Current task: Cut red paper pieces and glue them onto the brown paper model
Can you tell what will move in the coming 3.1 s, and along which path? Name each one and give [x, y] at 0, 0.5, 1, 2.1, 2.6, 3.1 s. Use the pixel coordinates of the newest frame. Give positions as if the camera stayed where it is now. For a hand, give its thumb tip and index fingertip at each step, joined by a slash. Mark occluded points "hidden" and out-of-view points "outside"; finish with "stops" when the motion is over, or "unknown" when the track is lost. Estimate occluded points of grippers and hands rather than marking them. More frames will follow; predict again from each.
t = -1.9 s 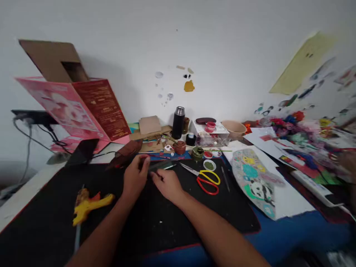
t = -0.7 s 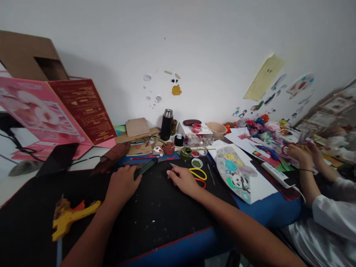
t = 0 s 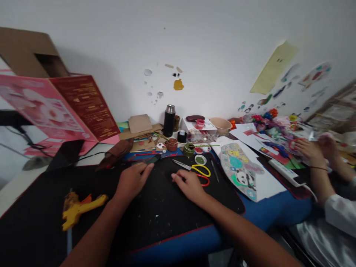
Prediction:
paint palette with panda drawing: [239, 168] [239, 168] [244, 165] [262, 155] [276, 152] [291, 151]
left hand: [150, 165]/[143, 178] [159, 172]/[150, 184] [162, 176]/[151, 186] [170, 173]/[161, 183] [249, 188]/[249, 192] [251, 178]/[252, 181]
right hand: [171, 175]/[173, 183] [216, 166]/[217, 169] [237, 190]/[242, 173] [265, 170]/[263, 168] [277, 171]/[270, 166] [294, 175]/[286, 171]

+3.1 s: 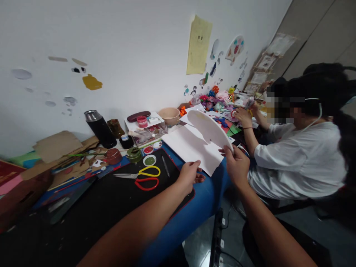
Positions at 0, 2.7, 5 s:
red paper sheet with white back: [192, 150] outside [82, 191]
paint palette with panda drawing: [210, 129] [187, 148] [187, 148]
left hand: [199, 161]/[200, 164] outside outside
right hand: [225, 147]/[222, 144] [99, 202]/[101, 189] [80, 178]/[86, 180]

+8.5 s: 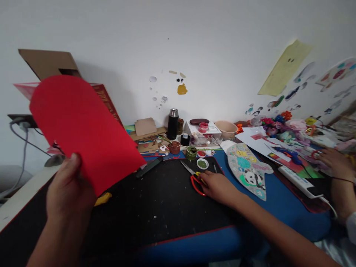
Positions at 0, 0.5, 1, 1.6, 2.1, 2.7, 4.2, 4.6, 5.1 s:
scissors with red and yellow handles: [196, 177] [199, 180] [199, 185] [179, 191] [152, 208] [145, 212] [123, 191] [122, 187] [118, 180]
red paper sheet with white back: [89, 137] [125, 157] [133, 160] [132, 166] [132, 166] [132, 166] [129, 160] [130, 157] [129, 157]
left hand: [86, 149]/[88, 146] [122, 167]/[119, 163] [138, 174]/[134, 169] [127, 202]/[125, 194] [139, 188]/[140, 198] [81, 178]/[77, 173] [96, 159]/[96, 157] [99, 155]/[101, 155] [99, 157]/[100, 154]
right hand: [203, 184]/[201, 183] [206, 192]/[202, 187] [203, 196]/[202, 191] [189, 202]/[188, 201] [166, 213]/[161, 206] [150, 218]/[142, 215] [136, 203]/[121, 207] [125, 193]/[121, 207] [114, 190]/[115, 200]

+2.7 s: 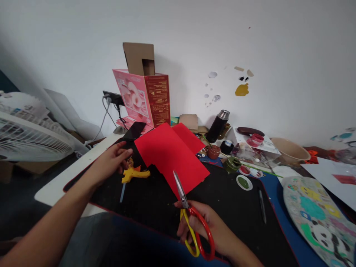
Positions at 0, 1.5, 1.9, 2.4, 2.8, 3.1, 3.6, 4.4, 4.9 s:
scissors with red and yellow handles: [187, 211] [170, 185] [169, 182] [167, 175] [166, 171] stops
red paper sheet with white back: [172, 156] [172, 149] [173, 147] [173, 146] [172, 144] [172, 143] [171, 140] stops
left hand: [136, 151]/[132, 145] [149, 139]/[148, 137] [152, 136]/[151, 137] [152, 138]/[151, 136] [151, 140]/[152, 138] [152, 140]/[153, 140] [153, 140]/[152, 141] stops
right hand: [187, 217]/[174, 207] [177, 195]/[157, 188] [168, 180]/[158, 189] [160, 173]/[155, 181] [159, 167]/[154, 175] [157, 167]/[155, 176] [157, 168]/[158, 176] [155, 172]/[162, 177] [155, 176]/[158, 176]

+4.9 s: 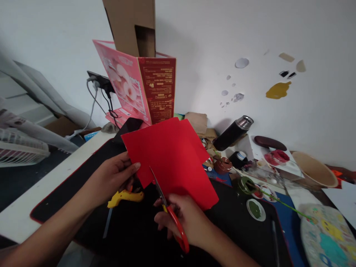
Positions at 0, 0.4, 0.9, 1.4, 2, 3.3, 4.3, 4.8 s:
scissors with red and yellow handles: [166, 206] [167, 208] [168, 208] [167, 213] [169, 209] [165, 196] [188, 255] outside
red paper sheet with white back: [172, 159] [172, 159] [172, 159] [172, 159] [170, 160] [170, 159] [153, 148] [162, 169]
left hand: [146, 163]/[145, 164] [145, 165]/[145, 164] [146, 165]/[147, 164] [145, 165]/[148, 164] [143, 164]/[145, 162] [144, 166]/[146, 166] [95, 135]/[87, 126] [128, 182]/[120, 173]
right hand: [149, 224]/[154, 207] [152, 253]/[152, 206] [155, 250]/[152, 205] [155, 266]/[150, 206] [154, 217]/[155, 210] [147, 201]/[154, 201] outside outside

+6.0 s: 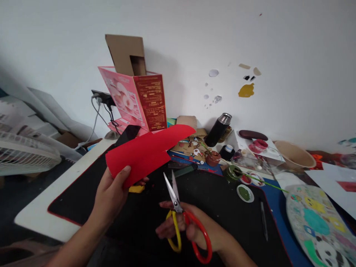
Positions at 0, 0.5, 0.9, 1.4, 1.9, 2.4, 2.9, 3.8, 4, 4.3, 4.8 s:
scissors with red and yellow handles: [180, 211] [175, 199] [172, 197] [172, 198] [172, 198] [173, 198] [173, 198] [172, 200] [172, 200] [171, 198] [174, 195]
left hand: [134, 164]/[131, 161] [137, 164]/[134, 160] [142, 168]/[138, 167] [145, 170]/[140, 170] stops
right hand: [187, 235]/[160, 207] [169, 200]/[162, 201] [162, 198]/[158, 200] [162, 199]/[159, 203] [162, 199]/[160, 204] [162, 198]/[162, 206] [160, 198]/[163, 206] [160, 201]/[163, 208] [159, 201]/[163, 208] [159, 200]/[160, 205] [164, 195]/[161, 201]

